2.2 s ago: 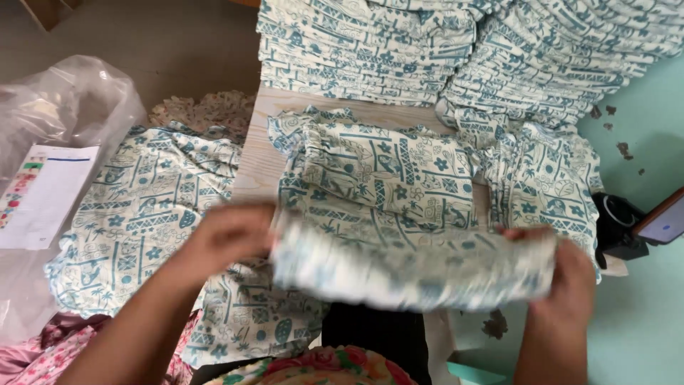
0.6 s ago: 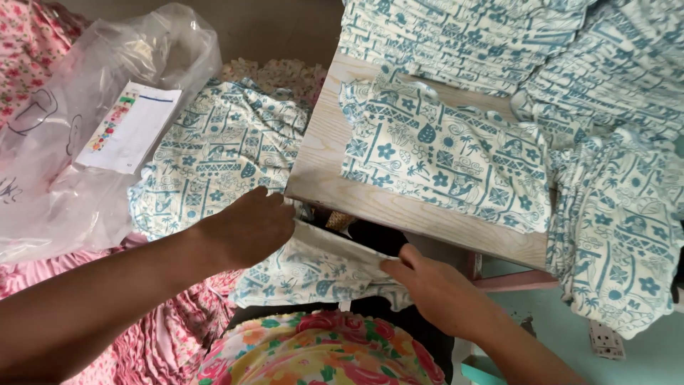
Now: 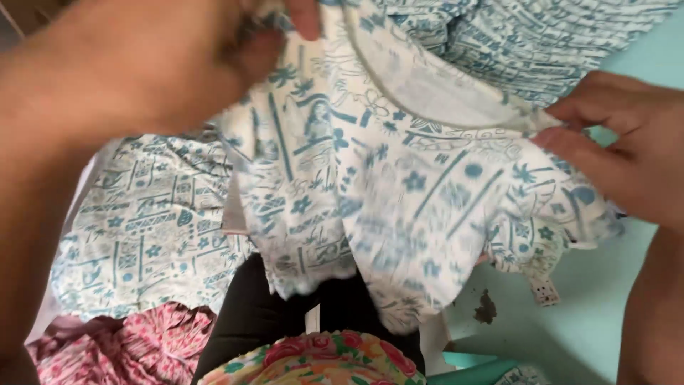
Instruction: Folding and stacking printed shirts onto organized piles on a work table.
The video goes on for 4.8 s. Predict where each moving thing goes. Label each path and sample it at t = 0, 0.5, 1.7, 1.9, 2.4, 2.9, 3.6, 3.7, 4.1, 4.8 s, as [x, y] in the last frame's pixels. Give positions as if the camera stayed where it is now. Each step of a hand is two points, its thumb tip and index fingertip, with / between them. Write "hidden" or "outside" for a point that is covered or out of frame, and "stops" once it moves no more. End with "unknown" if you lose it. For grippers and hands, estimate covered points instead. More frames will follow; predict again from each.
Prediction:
white and teal printed shirt: [401, 182] [446, 168] [374, 186] [374, 186] [374, 186] [374, 186] [374, 186] [374, 186] [374, 186] [370, 209]
white and teal printed shorts: [529, 244] [529, 244] [529, 244] [529, 244] [529, 244] [579, 182] [498, 119] [461, 108] [376, 140] [370, 143]
left hand: [268, 57]/[317, 46] [277, 68]/[326, 76] [309, 87]/[314, 80] [307, 140]/[319, 115] [496, 109]/[491, 124] [563, 146]/[559, 148] [431, 70]/[487, 29] [382, 98]/[422, 52] [311, 135]/[315, 104] [290, 211]/[274, 169]
right hand: [551, 138]/[555, 114] [602, 194]/[601, 208] [510, 148]/[510, 144] [509, 248]/[520, 206] [520, 254]/[528, 214] [557, 226]/[576, 202] [526, 186]/[527, 153] [515, 146]/[517, 113] [430, 139]/[441, 125] [455, 230]/[460, 227]

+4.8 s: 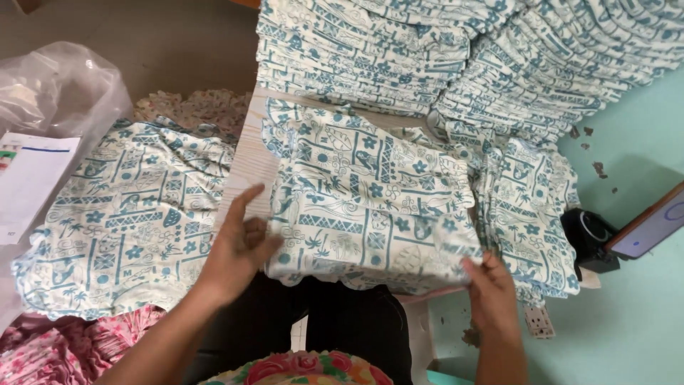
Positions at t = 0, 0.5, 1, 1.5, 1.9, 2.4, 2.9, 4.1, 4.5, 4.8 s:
white and teal printed shirt: [369, 241] [387, 267] [389, 170] [399, 164] [399, 164] [399, 164] [399, 164] [399, 164] [399, 164] hidden
white and teal printed shirt: hidden hidden hidden [122, 223] [150, 222] [120, 260] [311, 262] [334, 245] [390, 286] [422, 232]
left hand: [280, 242]/[266, 192] [257, 293]/[260, 287] [269, 166]/[268, 124] [231, 260]/[213, 262] [121, 232]/[141, 223] [125, 225]/[115, 186] [228, 211]/[218, 162] [265, 140]/[250, 145] [227, 233]/[242, 268] [265, 93]/[308, 102]
right hand: [457, 267]/[463, 264] [522, 286]/[503, 277] [479, 210]/[479, 187] [374, 273]/[370, 260] [315, 312]/[305, 302] [232, 354]/[239, 276] [351, 214]/[351, 215] [479, 251]/[476, 224] [535, 300]/[518, 292] [575, 166]/[580, 162]

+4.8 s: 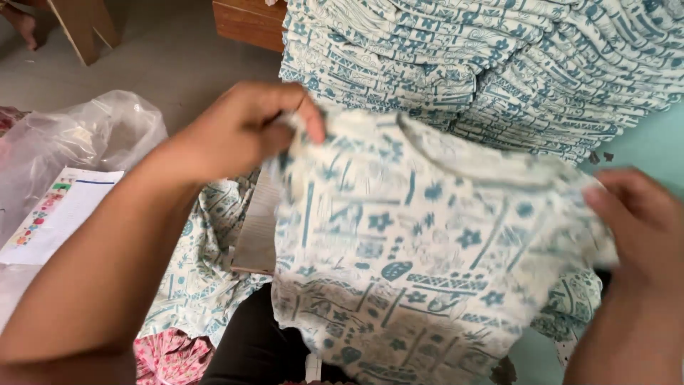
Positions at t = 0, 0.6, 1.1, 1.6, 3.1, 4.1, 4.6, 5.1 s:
white and teal printed shirt: [427, 257] [387, 222] [392, 225] [392, 225] [392, 225] [391, 294] [393, 206] [397, 198]
white and teal printed shorts: [560, 227] [560, 227] [560, 227] [556, 242] [395, 200] [396, 192] hidden hidden
left hand: [285, 134]/[321, 141] [313, 173]/[300, 169] [300, 216]/[299, 185] [335, 210]/[341, 191] [330, 159]/[327, 137] [285, 315]/[281, 316] [315, 173]/[318, 143] [218, 275]/[216, 247]
right hand: [582, 193]/[586, 190] [483, 175]/[488, 164] [551, 296]/[548, 273] [579, 286]/[565, 270] [485, 215]/[461, 213] [521, 340]/[511, 322] [481, 208]/[482, 188] [490, 255]/[498, 247]

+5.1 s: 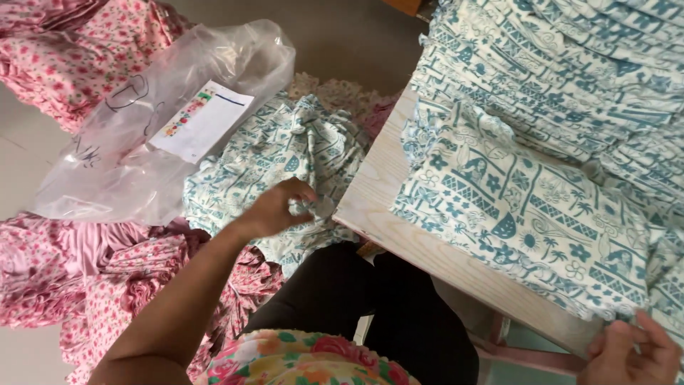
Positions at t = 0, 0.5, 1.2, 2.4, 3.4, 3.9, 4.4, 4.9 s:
white and teal printed shirt: [294, 182] [342, 223] [417, 305] [607, 234] [595, 284] [524, 228] [538, 248] [538, 248]
white and teal printed shorts: outside outside outside outside outside outside outside [681, 308]
left hand: [314, 223]/[319, 196] [356, 170]/[371, 158] [447, 269]/[478, 218] [578, 72]/outside [511, 72]/[541, 106] [502, 126]/[522, 114] [496, 180]/[493, 143] [529, 221]/[523, 181]
right hand: [623, 316]/[639, 313] [438, 321]/[439, 270] [504, 262]/[504, 256] outside outside [667, 211]/outside outside outside

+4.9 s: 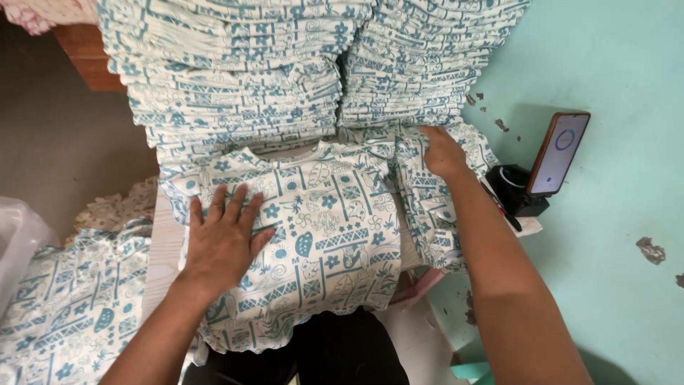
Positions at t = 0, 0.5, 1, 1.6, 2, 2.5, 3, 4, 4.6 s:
white and teal printed shirt: [299, 241] [299, 241] [299, 241] [299, 241] [299, 241] [299, 241] [309, 304] [313, 195] [313, 195]
white and teal printed shorts: [433, 192] [468, 171] [390, 242] [320, 187] [280, 194] [263, 202] [263, 202] hidden hidden
white and teal printed shirt: hidden hidden hidden hidden hidden hidden hidden [29, 365] outside
left hand: [275, 229]/[259, 201] [303, 185]/[309, 171] [407, 157]/[406, 154] [256, 105]/[273, 108] [198, 218]/[204, 183] [173, 265]/[146, 236] outside [88, 362]/[97, 362] outside/[6, 369]
right hand: [429, 147]/[421, 132] [486, 127]/[493, 122] [465, 199]/[490, 168] [401, 255]/[385, 224] [350, 177]/[359, 154] [380, 226]/[398, 209] [428, 307]/[416, 296] [413, 219]/[413, 211] [314, 324]/[301, 297]

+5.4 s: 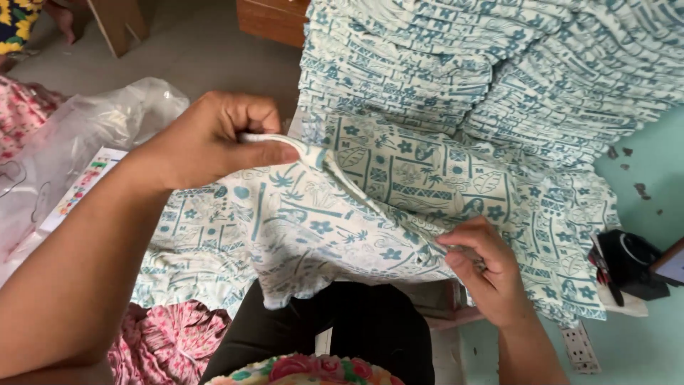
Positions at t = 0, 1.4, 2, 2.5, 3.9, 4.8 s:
white and teal printed shirt: [331, 230] [421, 198] [412, 205] [405, 206] [426, 179] [426, 179]
white and teal printed shorts: [561, 235] [561, 235] [561, 235] [561, 235] [595, 291] [418, 167]
left hand: [292, 155]/[259, 155] [366, 74]/[360, 65] [333, 162]/[312, 125] [323, 212]/[310, 167] [492, 268]/[488, 161] [346, 172]/[369, 156]
right hand: [451, 254]/[442, 239] [566, 125]/[569, 120] [510, 226]/[533, 200] [569, 231]/[561, 227] [601, 209]/[586, 211] [516, 208]/[496, 196]

